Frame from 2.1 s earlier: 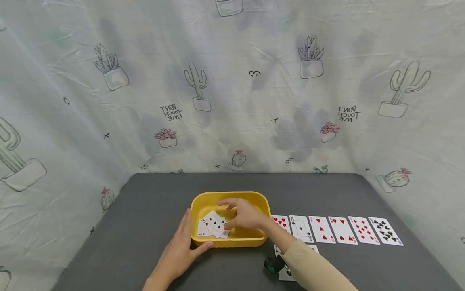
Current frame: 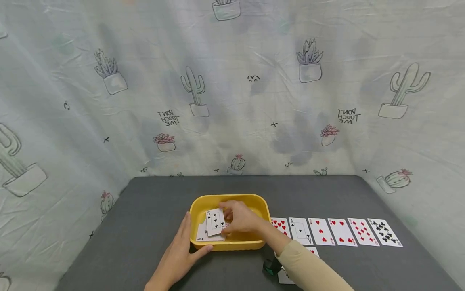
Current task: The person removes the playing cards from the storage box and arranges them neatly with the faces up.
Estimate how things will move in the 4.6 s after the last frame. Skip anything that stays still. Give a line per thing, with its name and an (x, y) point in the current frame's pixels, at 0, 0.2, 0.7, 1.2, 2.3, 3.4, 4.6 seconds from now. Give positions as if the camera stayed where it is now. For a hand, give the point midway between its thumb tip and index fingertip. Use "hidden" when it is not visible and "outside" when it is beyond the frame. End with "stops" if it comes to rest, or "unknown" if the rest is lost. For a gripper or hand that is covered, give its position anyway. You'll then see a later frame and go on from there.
black three playing card: (216, 221) (217, 224) (218, 231) (230, 225) (336, 258) (342, 269) (342, 265)
right hand: (216, 221) (217, 223) (218, 230) (233, 226) (344, 262) (347, 271) (228, 233)

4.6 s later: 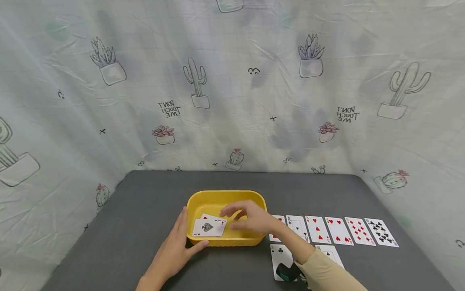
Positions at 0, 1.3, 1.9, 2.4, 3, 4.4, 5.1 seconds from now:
ace of spades playing card: (208, 227) (214, 218) (210, 229) (211, 227) (214, 221) (282, 221) (350, 246)
right hand: (223, 222) (219, 218) (213, 225) (211, 225) (213, 219) (285, 220) (356, 249)

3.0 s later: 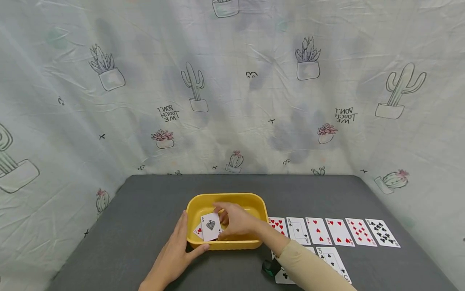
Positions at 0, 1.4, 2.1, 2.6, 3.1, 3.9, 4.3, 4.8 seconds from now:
ace of spades playing card: (211, 226) (275, 226) (346, 251) (357, 264) (356, 268) stops
right hand: (211, 223) (282, 224) (355, 253) (366, 266) (363, 271) (325, 235) (254, 216) (212, 229)

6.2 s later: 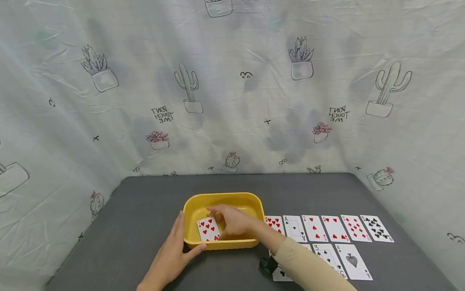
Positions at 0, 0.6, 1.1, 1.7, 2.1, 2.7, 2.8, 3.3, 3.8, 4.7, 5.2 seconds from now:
seven of hearts playing card: (209, 230) (205, 230) (203, 231) (203, 230) (204, 227) (248, 213) (263, 219) (332, 238) (368, 252) (374, 253) (373, 256)
right hand: (209, 227) (207, 226) (203, 227) (204, 229) (207, 225) (254, 213) (269, 219) (341, 239) (380, 254) stops

